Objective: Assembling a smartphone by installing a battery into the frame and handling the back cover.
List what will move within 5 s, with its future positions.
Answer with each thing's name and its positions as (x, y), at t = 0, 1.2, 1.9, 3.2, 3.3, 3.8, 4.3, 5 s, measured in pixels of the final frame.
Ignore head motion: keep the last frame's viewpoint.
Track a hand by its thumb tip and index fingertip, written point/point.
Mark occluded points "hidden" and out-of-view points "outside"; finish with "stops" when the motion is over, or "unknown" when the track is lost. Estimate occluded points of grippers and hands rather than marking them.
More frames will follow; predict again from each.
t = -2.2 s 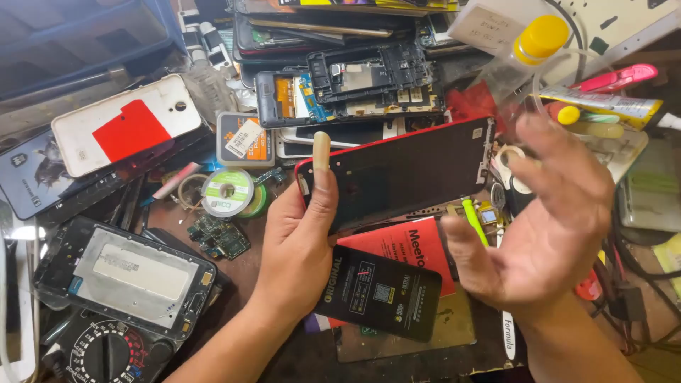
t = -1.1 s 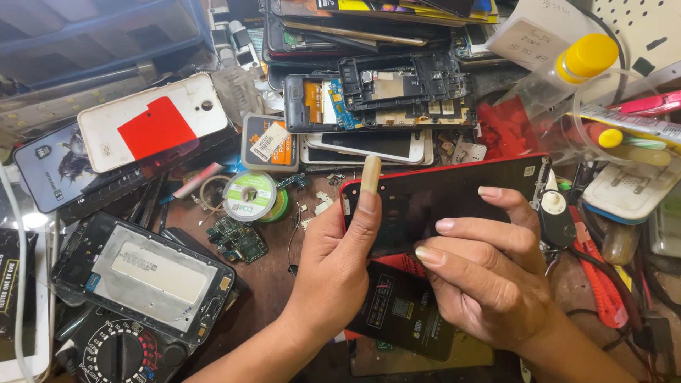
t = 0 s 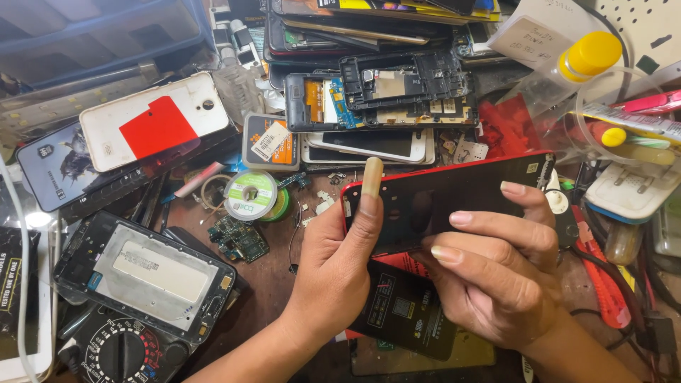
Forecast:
left hand: (374, 195)/(405, 187) (391, 206)/(412, 230) (384, 195)/(393, 234) (392, 200)/(423, 209) (392, 201)/(421, 214) (390, 203)/(424, 206) (385, 198)/(403, 224) (374, 194)/(404, 193)
right hand: (432, 243)/(450, 259) (440, 254)/(457, 259) (436, 248)/(445, 258) (430, 252)/(432, 266) (432, 255)/(433, 266) (433, 258)/(438, 275) (413, 254)/(449, 270) (437, 238)/(447, 263)

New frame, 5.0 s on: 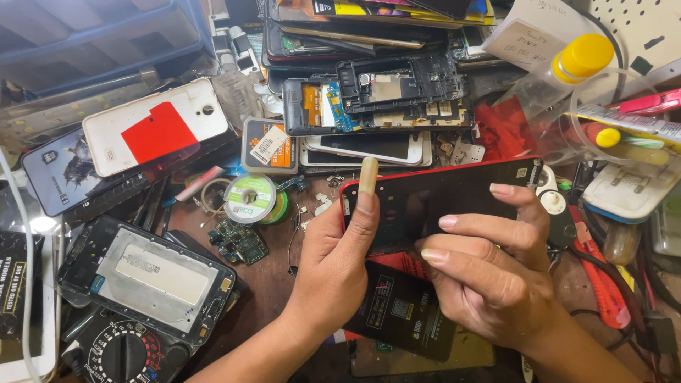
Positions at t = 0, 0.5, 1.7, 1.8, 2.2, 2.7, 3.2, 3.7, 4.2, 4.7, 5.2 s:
red phone back cover with black inside: (443, 206) (444, 208) (448, 211) (449, 212) (451, 211) (431, 209) (425, 218) (420, 217) (404, 221) (401, 222) (306, 158)
left hand: (370, 195)/(400, 194) (377, 195)/(397, 219) (383, 200)/(411, 210) (386, 202)/(416, 213) (386, 200)/(416, 215) (360, 185)/(354, 224) (335, 168)/(401, 183) (339, 183)/(405, 172) (322, 179)/(421, 166) (314, 185)/(420, 168) (175, 191)/(282, 93)
right hand: (433, 238)/(442, 262) (453, 258)/(444, 263) (431, 251)/(431, 268) (436, 247)/(431, 267) (432, 248)/(431, 268) (506, 205)/(547, 184) (469, 203)/(464, 196) (459, 206)/(455, 197) (447, 211)/(444, 203) (446, 210)/(440, 198) (442, 212)/(446, 196)

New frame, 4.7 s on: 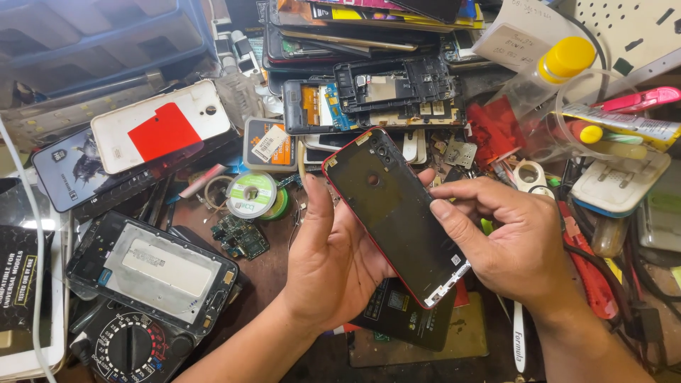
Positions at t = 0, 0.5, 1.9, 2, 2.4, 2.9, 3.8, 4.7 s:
red phone back cover with black inside: (397, 217) (306, 156) (293, 155) (309, 162) (415, 240) (423, 248) stops
left hand: (313, 181)/(414, 166) (184, 186)/(283, 95) (179, 183)/(236, 99) (202, 186)/(289, 108) (340, 231)/(426, 194) (373, 258)/(439, 203) (368, 255)/(439, 206) (369, 250)/(439, 201)
right hand: (439, 205)/(434, 194) (436, 208)/(440, 192) (398, 268)/(402, 251) (426, 244)/(443, 233) (456, 209)/(496, 192) (446, 214)/(475, 192) (440, 213)/(467, 186) (436, 211)/(466, 180)

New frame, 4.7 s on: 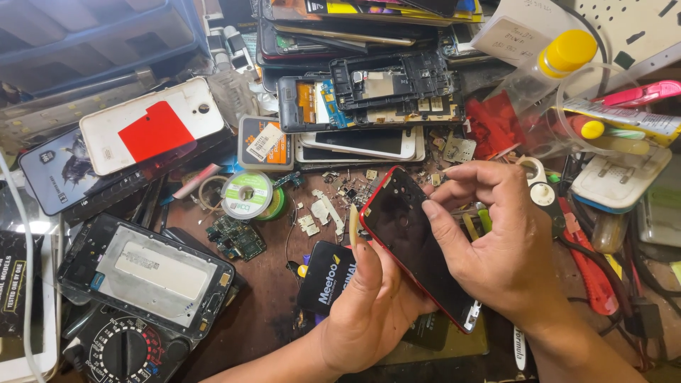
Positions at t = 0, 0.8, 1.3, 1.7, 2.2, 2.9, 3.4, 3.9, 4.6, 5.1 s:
red phone back cover with black inside: (419, 247) (395, 221) (393, 215) (435, 195) (396, 231) (389, 240) (389, 240) (390, 243) (401, 238) (424, 225)
left hand: (362, 246)/(434, 195) (308, 223)/(391, 166) (308, 228)/(389, 165) (273, 227)/(312, 154) (212, 233)/(234, 170) (216, 216)/(223, 166) (225, 211)/(233, 164) (229, 207)/(252, 164) (237, 195)/(253, 161) (349, 208)/(349, 141)
right hand: (431, 205)/(461, 173) (425, 258)/(450, 175) (410, 273)/(428, 184) (459, 253)/(486, 157) (415, 280)/(417, 185) (404, 288)/(403, 196) (403, 290)/(400, 197) (399, 292)/(401, 200) (422, 289)/(424, 179) (448, 281)/(457, 160)

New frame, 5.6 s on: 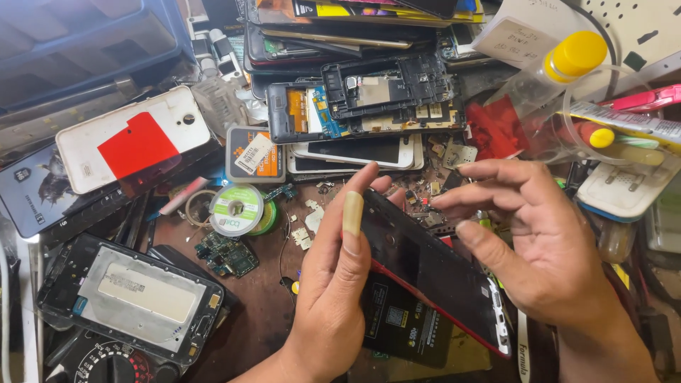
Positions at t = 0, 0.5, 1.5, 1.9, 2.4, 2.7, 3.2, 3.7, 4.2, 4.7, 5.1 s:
red phone back cover with black inside: (431, 271) (439, 283) (442, 281) (449, 280) (417, 253) (412, 253) (409, 256) (405, 269) (402, 253) (384, 245) (374, 250)
left hand: (353, 233)/(370, 171) (387, 251)/(398, 183) (427, 274)/(419, 200) (385, 247)/(395, 185) (308, 207)/(341, 156) (299, 202)/(338, 159) (296, 199)/(337, 157) (280, 194)/(341, 155) (297, 208)/(330, 150) (259, 216)/(335, 156) (257, 211)/(329, 151)
right hand: (463, 228)/(468, 173) (436, 233)/(447, 186) (434, 230)/(449, 187) (441, 227)/(456, 187) (467, 217)/(473, 187) (466, 223)/(470, 198) (471, 227)/(471, 201) (477, 242)/(474, 213) (447, 241)/(452, 208) (440, 232)/(452, 203) (426, 242)/(434, 209)

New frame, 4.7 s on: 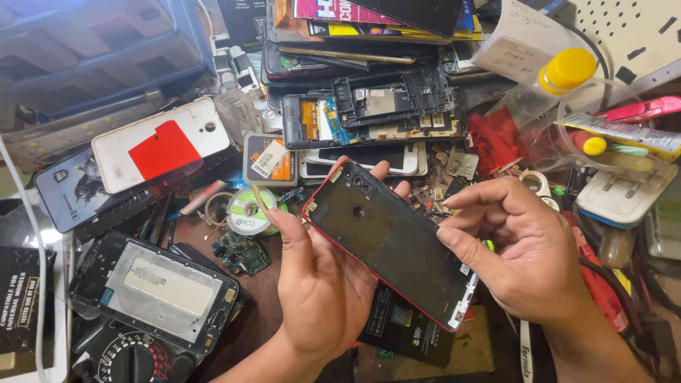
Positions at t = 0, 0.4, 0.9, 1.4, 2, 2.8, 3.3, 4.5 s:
red phone back cover with black inside: (390, 245) (381, 249) (380, 253) (339, 229) (277, 210) (286, 210) (357, 250) (393, 271)
smartphone body with printed black screen film and exposed battery: (384, 314) (384, 314) (384, 314) (384, 314) (384, 318) (512, 257) (511, 212) (445, 252)
left hand: (275, 215)/(345, 161) (274, 210)/(339, 157) (272, 214)/(329, 160) (211, 224)/(273, 149) (131, 240)/(187, 141) (146, 235)/(202, 144) (248, 227)/(305, 165) (306, 225)/(350, 180)
right hand: (443, 234)/(454, 207) (430, 244)/(437, 212) (428, 247)/(436, 211) (483, 212)/(480, 199) (373, 362)/(360, 271) (574, 302)/(484, 211) (572, 218)/(467, 200) (475, 277)/(419, 218)

